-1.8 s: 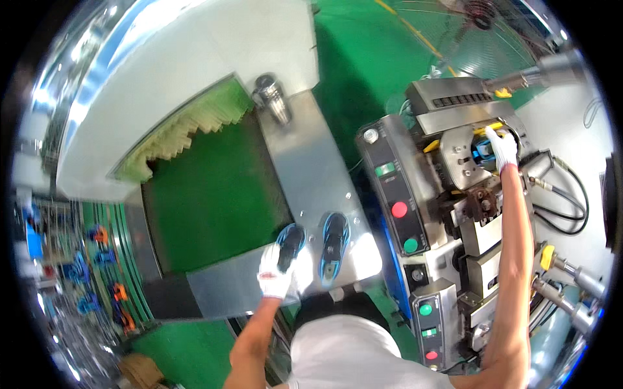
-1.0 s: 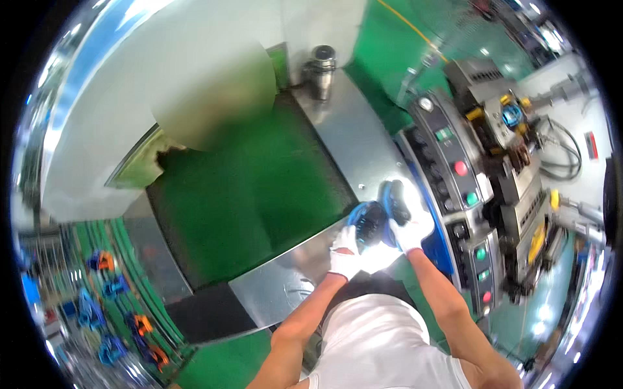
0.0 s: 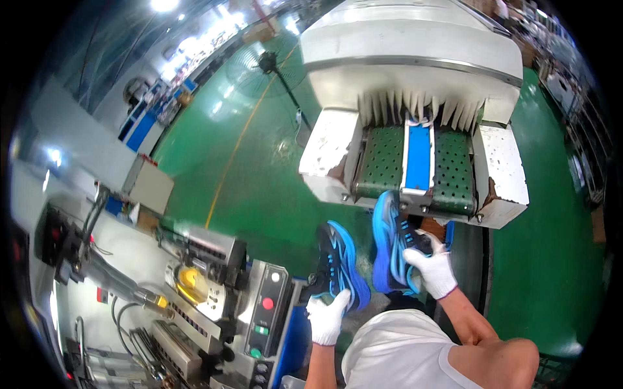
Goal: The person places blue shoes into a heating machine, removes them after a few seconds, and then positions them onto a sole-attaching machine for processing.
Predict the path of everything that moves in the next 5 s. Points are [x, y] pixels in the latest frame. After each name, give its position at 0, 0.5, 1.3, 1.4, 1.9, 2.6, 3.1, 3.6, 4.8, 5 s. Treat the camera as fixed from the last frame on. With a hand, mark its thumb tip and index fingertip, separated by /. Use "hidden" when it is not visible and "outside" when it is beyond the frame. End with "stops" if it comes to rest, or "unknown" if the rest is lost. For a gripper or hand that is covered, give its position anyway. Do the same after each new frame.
blue and black sneaker: [340, 265] [384, 130] hidden hidden hidden hidden hidden hidden hidden hidden
blue and black sneaker: [397, 243] [453, 142] hidden hidden hidden hidden hidden hidden hidden hidden
left hand: [346, 291]/[338, 300] [391, 135]/[375, 123] outside outside outside outside outside outside outside outside
right hand: [406, 253]/[416, 232] [448, 147]/[467, 135] [346, 313]/[333, 310] [332, 329]/[319, 326] outside outside outside outside outside outside

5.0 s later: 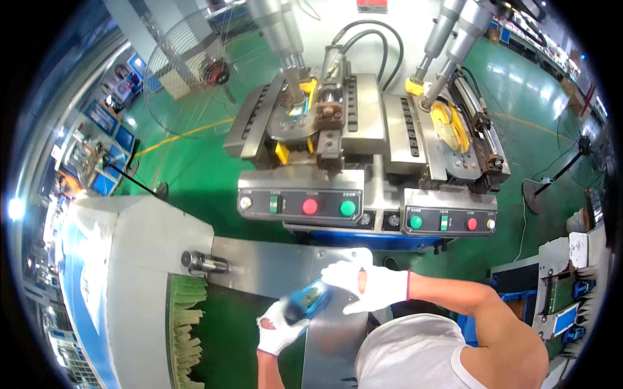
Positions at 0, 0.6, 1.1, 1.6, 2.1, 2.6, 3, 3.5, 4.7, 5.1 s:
blue and black sneaker: [301, 105] [301, 105] [301, 105] [301, 105] [301, 105] [303, 123] [303, 126] [274, 182] [307, 307] [310, 312]
blue and black sneaker: [307, 302] [410, 223] [407, 202] [413, 202] [416, 198] [420, 199] [430, 197] [319, 127] [322, 119] [312, 105]
left hand: [309, 320]/[297, 306] [323, 212]/[310, 192] [328, 274]/[313, 264] [333, 271]/[319, 262] [311, 213]/[302, 201] [304, 137]/[293, 128] [305, 118]/[285, 115] [277, 206]/[250, 200] [326, 311]/[313, 315] [329, 305]/[317, 309]
right hand: [348, 308]/[327, 278] [429, 235]/[407, 222] [429, 218]/[411, 205] [436, 218]/[421, 204] [440, 217]/[426, 201] [443, 218]/[429, 202] [447, 210]/[436, 194] [329, 129]/[327, 125] [306, 110]/[309, 109] [342, 225]/[325, 201]

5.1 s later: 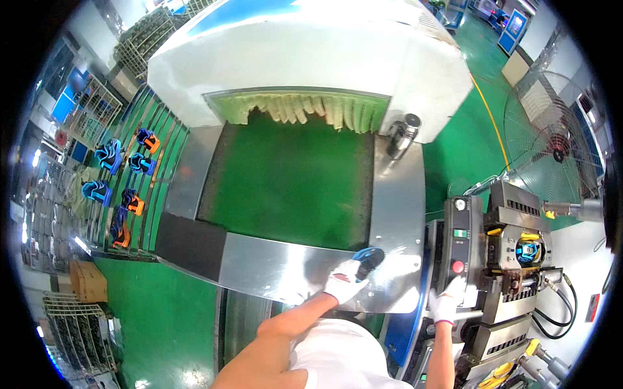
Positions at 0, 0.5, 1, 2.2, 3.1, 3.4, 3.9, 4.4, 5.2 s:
blue and black sneaker: [364, 264] [354, 272] [360, 285] [352, 276] [367, 277] [368, 274] [371, 274] [363, 270] [354, 271]
left hand: [367, 279]/[360, 265] [344, 210]/[345, 193] [257, 100]/[252, 100] [270, 140]/[267, 130] [348, 282]/[356, 258] stops
right hand: [444, 290]/[469, 275] [370, 278]/[392, 270] [365, 285]/[375, 274] [357, 280]/[365, 271] [378, 318]/[382, 314] [383, 329]/[387, 324] [371, 322]/[372, 321] [360, 327]/[359, 327] [357, 324]/[356, 325]

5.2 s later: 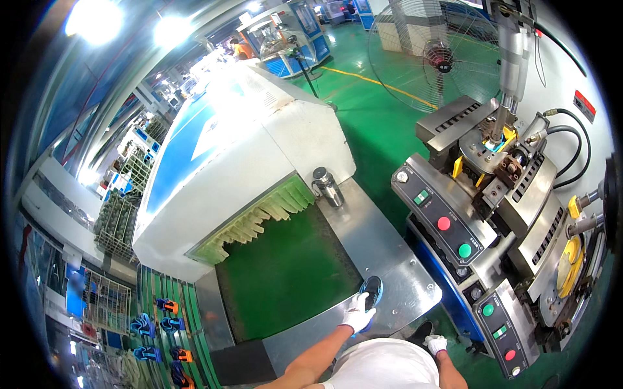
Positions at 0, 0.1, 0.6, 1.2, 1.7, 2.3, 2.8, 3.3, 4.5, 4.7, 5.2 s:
blue and black sneaker: [368, 299] [379, 292] stops

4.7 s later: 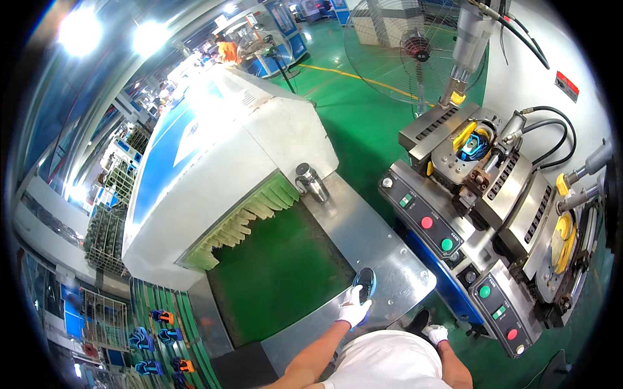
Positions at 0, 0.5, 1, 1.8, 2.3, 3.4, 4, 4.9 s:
blue and black sneaker: [362, 291] [363, 293] [368, 293] [395, 279] [395, 279] [371, 290] [368, 290] [378, 288]
blue and black sneaker: [474, 145] [474, 145] [474, 145] [481, 140] [485, 128] [351, 302] [350, 296] [345, 302]
left hand: [369, 302]/[359, 285] [367, 303]/[360, 284] [376, 304]/[370, 284] [475, 152]/[463, 130] [464, 142]/[445, 120] [372, 313]/[350, 301] [373, 303]/[349, 297] [285, 288]/[277, 281]
right hand: [425, 329]/[426, 331] [426, 330]/[427, 332] [439, 351]/[440, 352] [436, 357]/[435, 357] [440, 351]/[440, 351] [383, 298]/[394, 289] [376, 297]/[387, 287] [389, 301]/[402, 302]

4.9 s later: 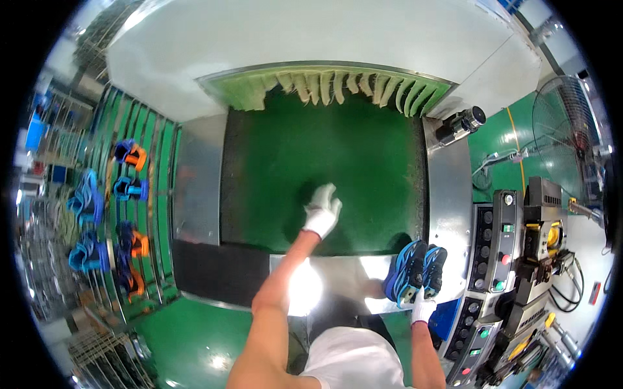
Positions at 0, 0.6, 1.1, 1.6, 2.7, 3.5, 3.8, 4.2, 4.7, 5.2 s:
blue and black sneaker: [431, 272] [441, 293] [436, 287] [422, 275] stops
blue and black sneaker: hidden hidden [306, 135] [377, 281] [515, 337] [518, 341] [521, 337] [521, 337] hidden hidden
left hand: [336, 201]/[330, 185] [270, 89]/[261, 83] [297, 147]/[283, 127] [365, 284]/[370, 267] [447, 343]/[457, 329] [405, 321]/[406, 307] [368, 299]/[364, 285] [354, 258]/[352, 246] [352, 123]/[355, 113] [326, 81]/[320, 80]
right hand: [423, 285]/[427, 290] [426, 323]/[431, 322] [424, 309]/[428, 309] [409, 318]/[434, 301] [517, 333]/[516, 334] [522, 328]/[522, 327] [478, 322]/[498, 320] [447, 313]/[468, 306] [393, 278]/[401, 268] [393, 288]/[401, 275]

